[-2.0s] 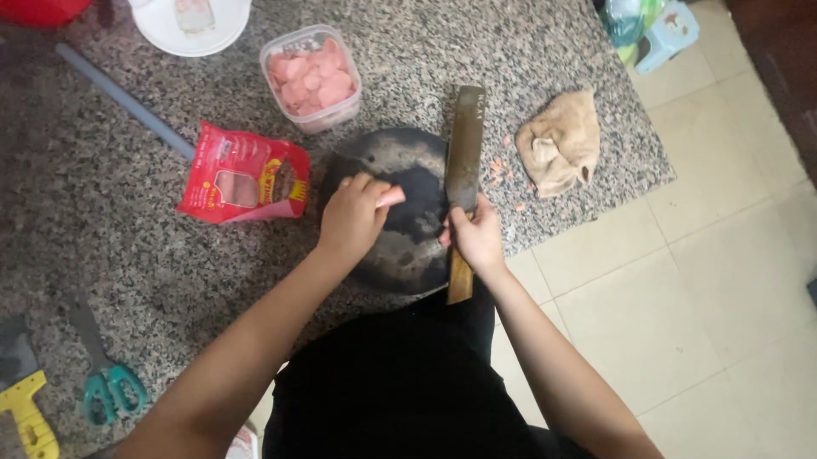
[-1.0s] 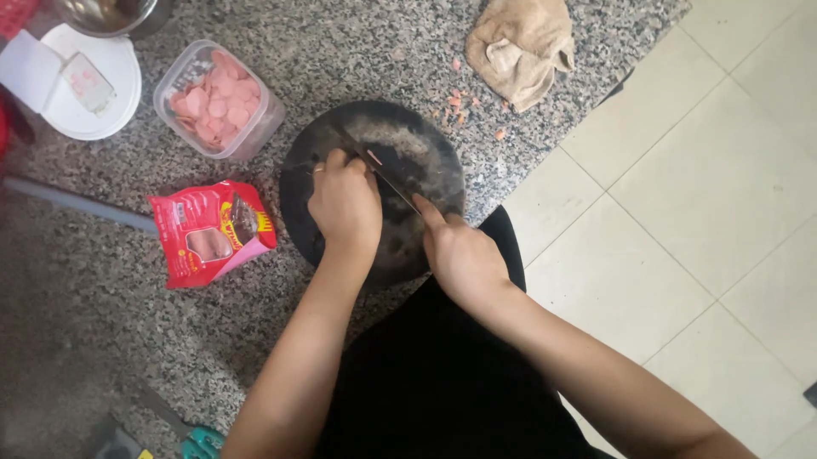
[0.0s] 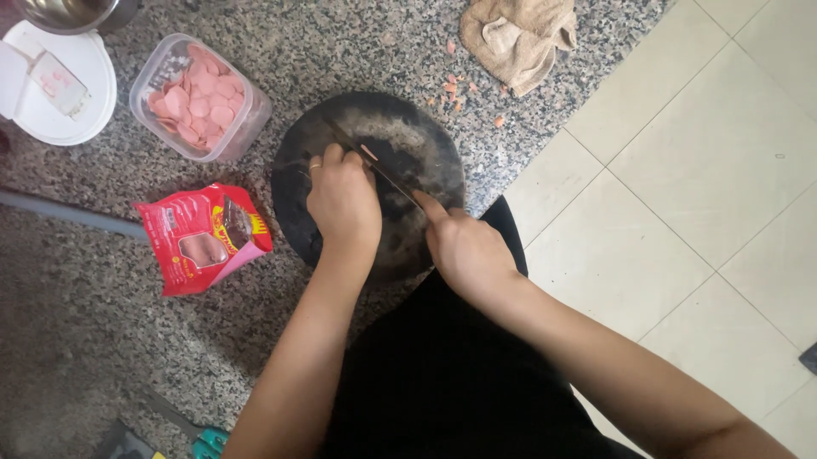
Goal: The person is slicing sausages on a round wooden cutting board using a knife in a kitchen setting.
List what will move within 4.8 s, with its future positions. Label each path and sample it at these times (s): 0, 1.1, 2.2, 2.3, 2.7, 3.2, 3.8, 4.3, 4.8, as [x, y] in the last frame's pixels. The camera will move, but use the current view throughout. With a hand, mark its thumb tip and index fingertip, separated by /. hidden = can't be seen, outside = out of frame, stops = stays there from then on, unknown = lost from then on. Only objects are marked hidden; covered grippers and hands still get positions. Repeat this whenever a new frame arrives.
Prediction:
knife with wooden handle: [388, 177] [354, 147] [374, 169] [363, 158] [379, 173] [396, 190] [356, 152] [399, 192] [370, 165]
right hand: [433, 230]/[423, 190] [399, 198]/[389, 163] [418, 217]/[408, 180] [409, 209]/[398, 173] [419, 218]/[410, 184] [440, 240]/[431, 201] [404, 204]/[393, 171] [444, 241]/[435, 204] [410, 208]/[398, 176]

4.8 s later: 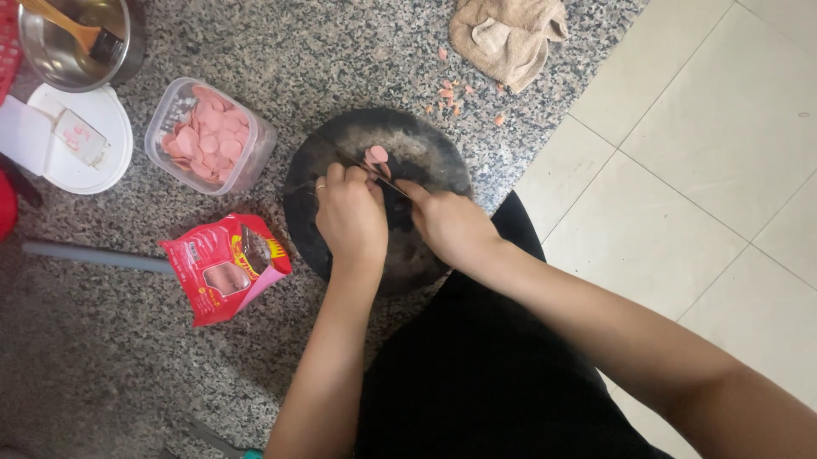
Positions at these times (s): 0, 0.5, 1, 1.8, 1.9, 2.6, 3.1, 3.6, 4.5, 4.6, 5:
knife with wooden handle: [373, 172] [386, 184] [393, 189] [400, 198] [403, 199] [347, 158] [403, 198] [356, 168] [402, 200] stops
right hand: [416, 211]/[402, 180] [431, 228]/[418, 192] [441, 233]/[426, 196] [446, 240]/[434, 202] [447, 241]/[437, 204] [402, 206]/[387, 175] [450, 242]/[435, 203] [405, 209]/[391, 176] [450, 243]/[438, 207] stops

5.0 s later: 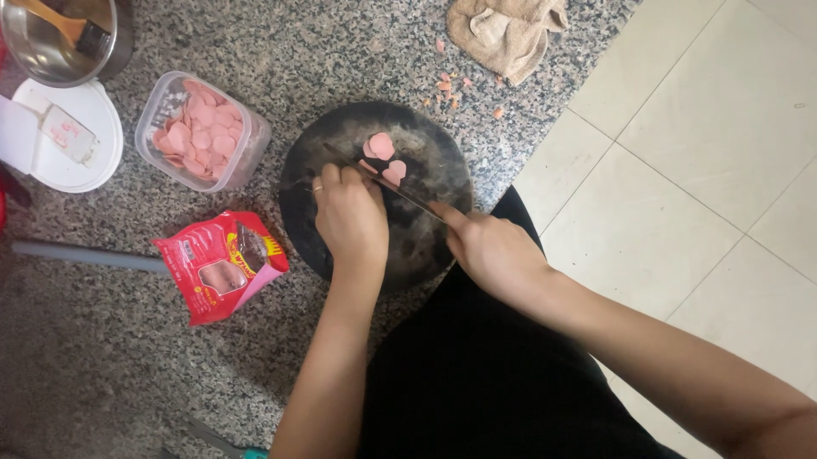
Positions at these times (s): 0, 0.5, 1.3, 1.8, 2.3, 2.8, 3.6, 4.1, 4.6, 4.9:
knife with wooden handle: [401, 193] [359, 167] [395, 192] [350, 164] [398, 195] [377, 183] [397, 196] [375, 182] [380, 184] [397, 194]
right hand: [452, 237]/[437, 201] [406, 207]/[393, 176] [447, 235]/[430, 200] [402, 203]/[392, 178] [448, 236]/[433, 201] [424, 220]/[409, 189] [448, 238]/[430, 201] [421, 220]/[407, 189] [426, 224]/[412, 191] [447, 235]/[429, 198]

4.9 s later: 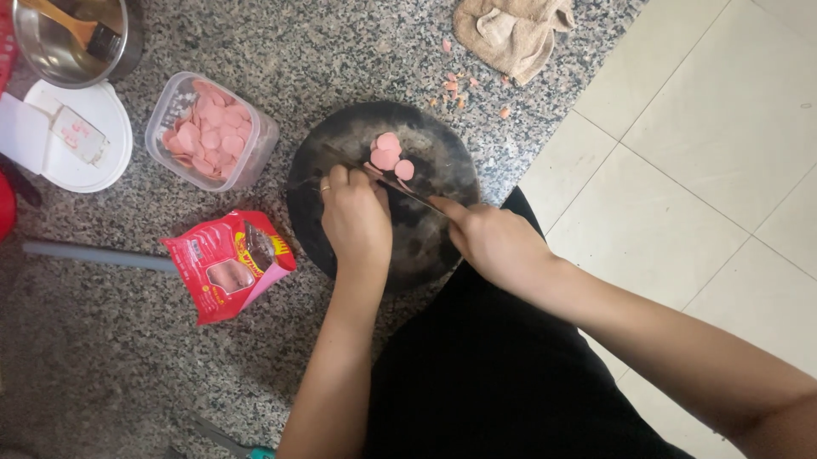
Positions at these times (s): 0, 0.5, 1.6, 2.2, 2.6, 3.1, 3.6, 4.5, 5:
knife with wooden handle: [403, 191] [364, 166] [361, 166] [405, 193] [372, 177] [392, 190] [377, 182] [403, 196] [350, 169]
right hand: [454, 232]/[435, 195] [408, 203]/[398, 176] [407, 202]/[398, 179] [456, 234]/[439, 200] [416, 214]/[401, 184] [444, 228]/[428, 195] [425, 217]/[410, 188] [455, 235]/[438, 201] [400, 202]/[387, 181]

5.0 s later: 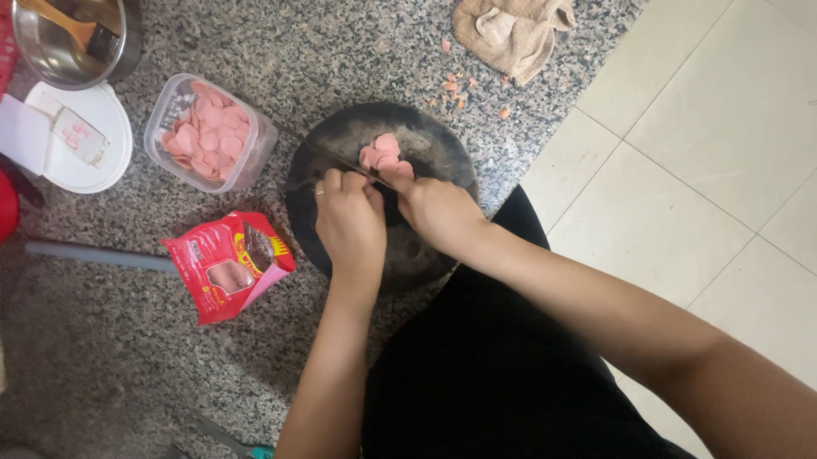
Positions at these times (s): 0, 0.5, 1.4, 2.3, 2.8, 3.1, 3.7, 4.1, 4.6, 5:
knife with wooden handle: [352, 166] [404, 194] [381, 182] [343, 163] [395, 195] [394, 194] [344, 166] [391, 192] [359, 174] [367, 179]
right hand: [402, 199]/[389, 178] [457, 234]/[439, 199] [427, 220]/[410, 186] [398, 200]/[383, 173] [448, 235]/[430, 199] [447, 234]/[429, 199] [401, 205]/[387, 182] [443, 232]/[426, 198] [410, 211]/[396, 185] [413, 215]/[398, 186]

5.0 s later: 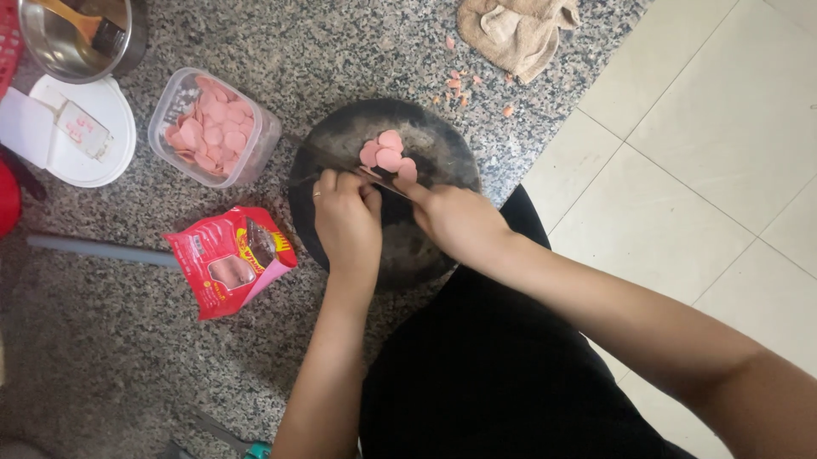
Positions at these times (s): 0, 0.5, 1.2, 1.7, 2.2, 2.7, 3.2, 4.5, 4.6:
knife with wooden handle: [369, 175] [396, 192] [361, 172] [397, 196] [354, 170] [392, 184] [400, 200] [392, 199] [399, 199]
right hand: [415, 211]/[400, 182] [449, 230]/[432, 197] [413, 210]/[397, 183] [450, 234]/[433, 199] [407, 206]/[392, 181] [438, 217]/[422, 191] [453, 237]/[434, 202] [445, 237]/[427, 200] [453, 237]/[433, 202]

